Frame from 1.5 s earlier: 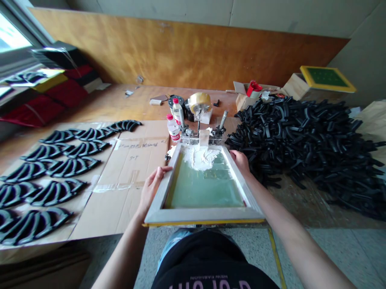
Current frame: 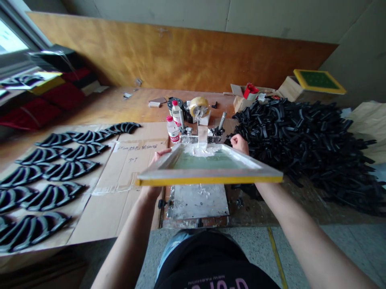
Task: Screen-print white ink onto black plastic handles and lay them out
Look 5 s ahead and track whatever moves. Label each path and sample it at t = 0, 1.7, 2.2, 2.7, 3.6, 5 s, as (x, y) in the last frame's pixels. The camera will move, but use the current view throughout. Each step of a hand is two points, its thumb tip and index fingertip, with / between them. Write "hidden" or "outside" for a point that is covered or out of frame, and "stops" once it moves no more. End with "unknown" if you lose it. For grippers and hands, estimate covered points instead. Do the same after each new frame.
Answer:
screen-printing frame with green mesh: (205, 163) (204, 146) (204, 146) (205, 175) (203, 184) (207, 147)
small squeegee: (203, 135) (203, 135) (203, 135) (203, 135) (201, 169) (204, 133)
black plastic handle: hidden (232, 171) (203, 169) hidden hidden hidden
right hand: (226, 142)/(226, 140) (232, 174)/(234, 172) (206, 173)/(202, 170) (228, 155)/(225, 154) (207, 170)/(203, 172) (230, 175)/(233, 169)

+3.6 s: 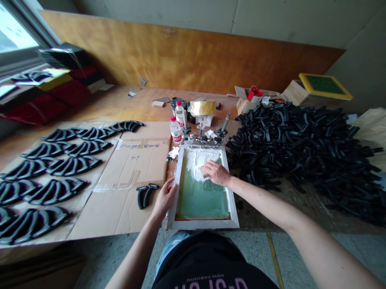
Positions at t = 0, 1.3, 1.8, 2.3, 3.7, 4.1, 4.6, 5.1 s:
screen-printing frame with green mesh: (203, 185) (209, 148) (209, 148) (205, 181) (204, 184) (209, 152) (203, 148) (203, 148)
small squeegee: (204, 171) (209, 135) (209, 135) (209, 135) (205, 143) (207, 135) stops
black plastic handle: hidden (233, 176) (210, 170) hidden hidden (205, 170) (187, 179) (135, 204)
black plastic handle: hidden hidden hidden hidden hidden hidden (247, 171) (218, 166)
right hand: (208, 172)/(204, 173) (231, 177)/(234, 171) (216, 173)/(212, 169) unknown

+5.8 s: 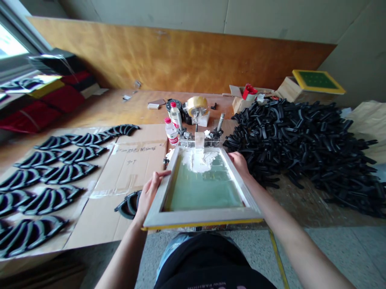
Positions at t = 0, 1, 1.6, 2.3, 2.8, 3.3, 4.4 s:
screen-printing frame with green mesh: (201, 183) (200, 187) (204, 147) (200, 150) (200, 150) (201, 181) (201, 187)
small squeegee: (200, 140) (199, 172) (201, 134) (201, 134) (201, 134) (201, 134) (196, 160)
black plastic handle: hidden hidden (203, 170) (177, 184) (117, 216) stops
black plastic handle: hidden hidden hidden (241, 174) (204, 169) hidden hidden
left hand: (161, 174)/(170, 172) (175, 188)/(173, 183) (156, 150)/(164, 145) unknown
right hand: (228, 153)/(226, 152) (202, 172)/(199, 173) (218, 160)/(217, 155) (237, 182)/(236, 178) (211, 173)/(205, 170) unknown

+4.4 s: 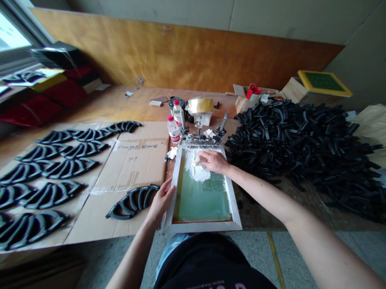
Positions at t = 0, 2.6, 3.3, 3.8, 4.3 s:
screen-printing frame with green mesh: (203, 187) (204, 177) (202, 187) (202, 187) (208, 147)
small squeegee: (200, 161) (206, 138) (204, 174) (201, 158) (206, 128)
left hand: (176, 186)/(173, 179) (160, 168)/(171, 168) (175, 188)/(174, 182) (175, 187)/(173, 181) (158, 145)/(168, 142)
right hand: (201, 165)/(197, 158) (227, 160)/(223, 157) (208, 176)/(206, 177) (202, 163)/(199, 157) unknown

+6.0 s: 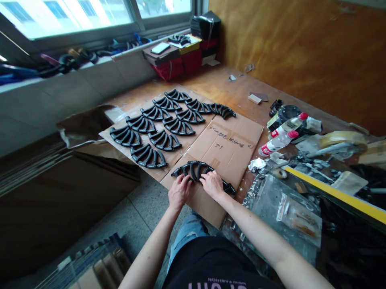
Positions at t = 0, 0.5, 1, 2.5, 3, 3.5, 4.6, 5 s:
screen-printing frame with green mesh: (344, 202) (344, 202) (344, 202) outside outside outside (347, 270) (323, 257)
small squeegee: (382, 201) (382, 201) (382, 201) (382, 201) (382, 201) (382, 201) (382, 201) (334, 211)
black plastic handle: (207, 170) (207, 169) (207, 170) (227, 126) stops
black plastic handle: (200, 169) (199, 168) (201, 168) (223, 124) stops
black plastic handle: (193, 170) (192, 167) (194, 165) (219, 121) stops
black plastic handle: (186, 171) (185, 166) (186, 165) (214, 120) stops
black plastic handle: (178, 174) (177, 168) (179, 168) (210, 120) stops
black plastic handle: hidden hidden hidden hidden outside (352, 258) hidden hidden
left hand: (189, 182)/(188, 176) (190, 174)/(188, 171) (203, 179)/(195, 170) unknown
right hand: (201, 179)/(202, 176) (200, 177)/(201, 173) (207, 179)/(205, 176) (288, 214)/(286, 206) outside (368, 267)/(358, 254) (359, 231)/(350, 226) (319, 207)/(316, 202)

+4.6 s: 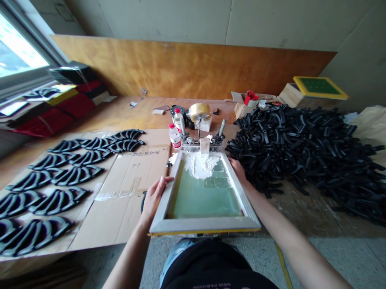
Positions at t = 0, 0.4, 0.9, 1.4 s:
small squeegee: (204, 145) (204, 158) (203, 175) (202, 144)
left hand: (166, 179)/(172, 179) (178, 191)/(175, 185) (177, 191)/(175, 186) (164, 171)/(170, 170)
right hand: (223, 159)/(223, 160) (204, 161)/(202, 159) (205, 177)/(203, 180) (218, 139)/(218, 131)

